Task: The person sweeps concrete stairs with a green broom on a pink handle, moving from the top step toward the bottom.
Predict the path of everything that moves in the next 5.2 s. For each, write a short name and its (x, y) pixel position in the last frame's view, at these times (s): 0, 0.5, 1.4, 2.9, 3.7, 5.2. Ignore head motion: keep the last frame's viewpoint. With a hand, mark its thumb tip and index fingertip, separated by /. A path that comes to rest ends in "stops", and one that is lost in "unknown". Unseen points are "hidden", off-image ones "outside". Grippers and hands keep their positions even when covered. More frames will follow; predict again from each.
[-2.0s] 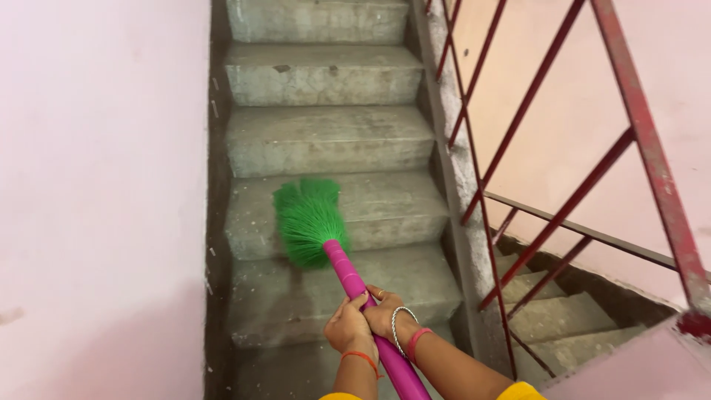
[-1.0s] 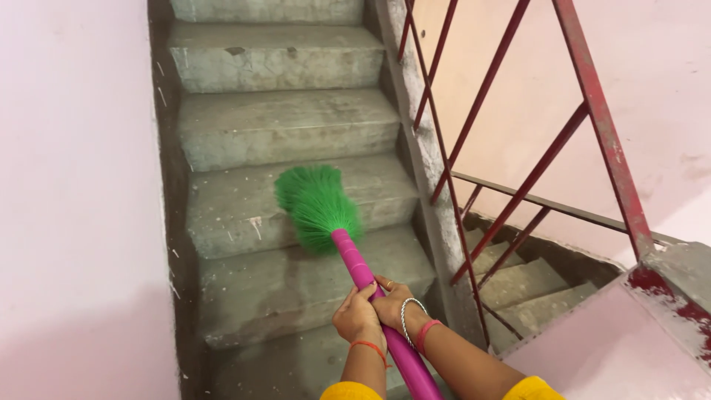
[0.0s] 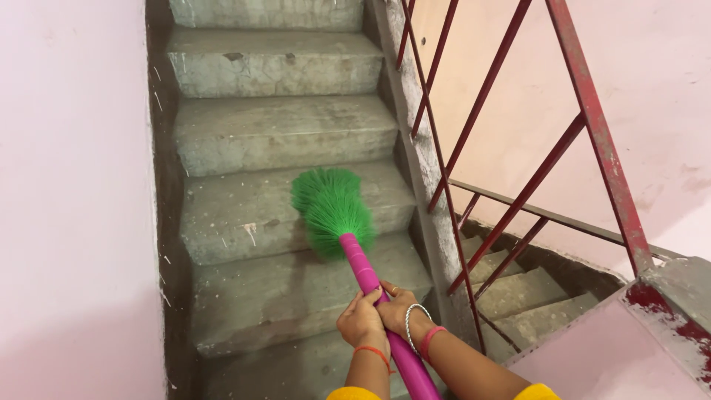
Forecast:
green broom with pink handle: (354, 251) (340, 246) (363, 241) (369, 241) (378, 241) (382, 245)
left hand: (377, 289)/(365, 288) (366, 280)/(352, 281) (388, 275)/(375, 275) (397, 274)/(383, 271) (404, 276)/(389, 273) (405, 283)/(389, 281)
right hand: (371, 305)/(380, 280) (361, 296)/(367, 271) (380, 290)/(386, 268) (389, 290)/(393, 266) (394, 290)/(399, 267) (397, 296)/(398, 274)

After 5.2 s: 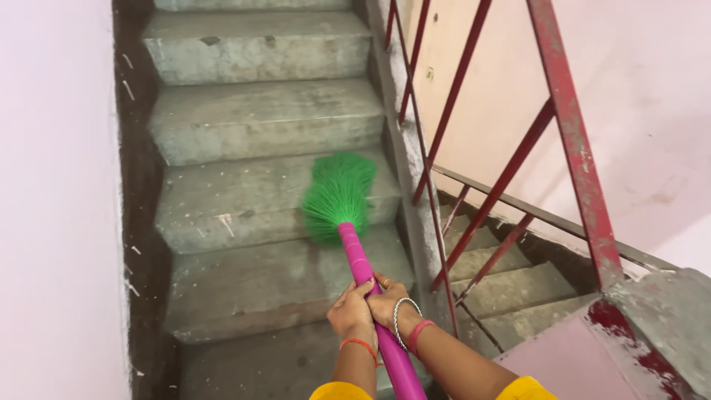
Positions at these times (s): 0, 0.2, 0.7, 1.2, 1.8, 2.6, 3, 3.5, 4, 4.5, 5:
green broom with pink handle: (351, 241) (353, 239) (369, 237) (380, 233) (353, 237) (314, 241) (281, 239) (252, 246) (264, 249) (242, 250) (252, 257)
left hand: (370, 283)/(357, 279) (373, 280)/(362, 274) (385, 277)/(373, 274) (403, 273)/(391, 268) (373, 277)/(361, 274) (328, 285)/(319, 281) (298, 278)/(290, 273) (267, 281)/(262, 276) (275, 288)/(270, 281) (251, 291)/(247, 286) (258, 302)/(255, 294)
right hand: (364, 296)/(370, 272) (366, 296)/(378, 270) (377, 291)/(390, 268) (394, 286)/(404, 264) (367, 290)/(376, 265) (322, 298)/(338, 273) (295, 290)/(312, 266) (268, 296)/(286, 269) (274, 301)/(295, 273) (253, 299)/(276, 276) (262, 313)/(286, 284)

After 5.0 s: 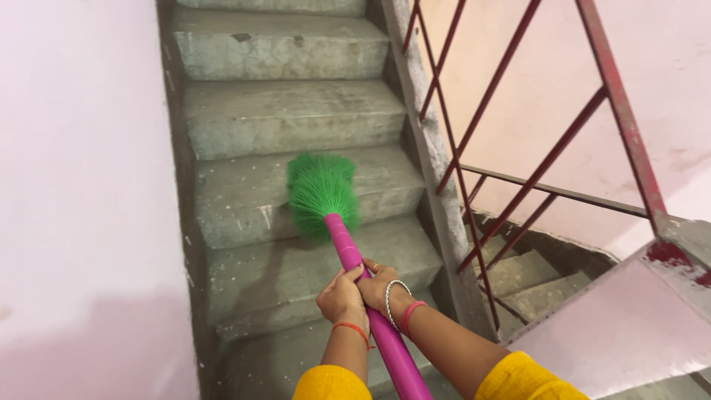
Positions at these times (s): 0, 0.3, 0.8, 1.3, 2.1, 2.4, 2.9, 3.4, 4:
green broom with pink handle: (339, 231) (323, 233) (331, 236) (309, 237) (272, 244) (293, 243) (261, 255) (280, 249) (299, 253)
left hand: (359, 267)/(347, 264) (346, 270)/(333, 269) (351, 276)/(341, 272) (334, 276)/(323, 276) (300, 282)/(290, 280) (318, 285)/(307, 283) (289, 295)/(277, 293) (305, 288)/(295, 285) (325, 294)/(314, 290)
right hand: (352, 282)/(363, 258) (339, 286)/(348, 261) (348, 290)/(355, 265) (329, 291)/(338, 265) (297, 299)/(305, 271) (314, 300)/(323, 273) (285, 310)/(293, 281) (301, 306)/(309, 276) (321, 310)/(328, 281)

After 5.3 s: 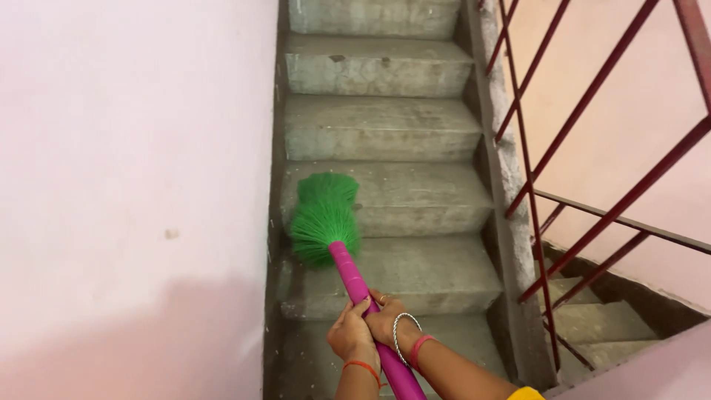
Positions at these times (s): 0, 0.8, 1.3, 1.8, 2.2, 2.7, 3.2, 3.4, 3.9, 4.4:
green broom with pink handle: (342, 260) (344, 292) (339, 324) (321, 329) (339, 327) (346, 325) (333, 332) (341, 331) (347, 329) (375, 324)
left hand: (366, 300)/(355, 296) (371, 337)/(359, 336) (363, 371)/(350, 371) (348, 372)/(335, 372) (365, 373)/(350, 372) (373, 372)/(358, 368) (355, 378)/(342, 374) (364, 379)/(350, 376) (368, 377)/(355, 376) (396, 372)/(383, 366)
right hand: (361, 315)/(369, 288) (367, 354)/(371, 324) (358, 390)/(365, 359) (340, 393)/(349, 361) (355, 392)/(365, 361) (364, 388)/(374, 359) (351, 392)/(357, 363) (359, 396)/(367, 365) (364, 397)/(372, 365) (389, 391)/(400, 361)

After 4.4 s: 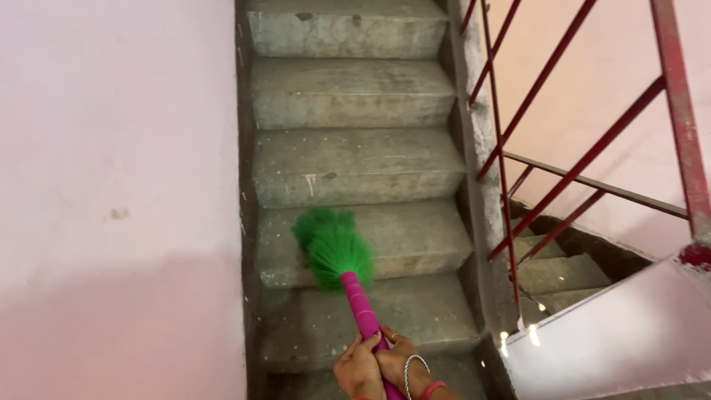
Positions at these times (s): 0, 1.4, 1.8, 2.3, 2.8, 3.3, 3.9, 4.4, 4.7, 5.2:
green broom with pink handle: (354, 291) (319, 298) (334, 296) (332, 296) (320, 298) (339, 297) (342, 297) (311, 301) (349, 298) (325, 300)
left hand: (375, 335)/(362, 330) (344, 342)/(332, 341) (354, 340)/(343, 340) (356, 341)/(344, 340) (343, 342)/(333, 340) (360, 345)/(348, 343) (363, 344)/(352, 341) (336, 347)/(324, 345) (369, 348)/(354, 346) (349, 347)/(334, 347)
right hand: (369, 352)/(379, 324) (340, 360)/(347, 331) (350, 356)/(358, 329) (351, 358)/(359, 331) (338, 361)/(346, 331) (355, 361)/(364, 332) (358, 363)/(368, 332) (333, 361)/(340, 335) (364, 362)/(374, 335) (344, 363)/(351, 333)

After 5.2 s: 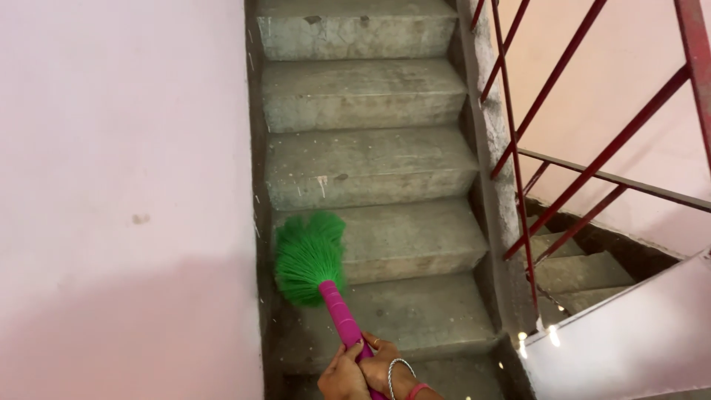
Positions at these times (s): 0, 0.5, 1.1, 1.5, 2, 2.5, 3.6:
green broom with pink handle: (334, 299) (383, 297) (392, 300) (366, 301) (399, 298) (372, 300) (420, 302)
left hand: (359, 345)/(344, 345) (403, 347)/(388, 344) (413, 348)/(399, 347) (390, 346)/(378, 346) (420, 344)/(407, 343) (397, 346)/(384, 345) (442, 351)/(429, 347)
right hand: (354, 361)/(361, 331) (398, 362)/(406, 332) (413, 365)/(415, 336) (389, 366)/(392, 337) (415, 359)/(421, 334) (400, 366)/(401, 337) (437, 365)/(441, 340)

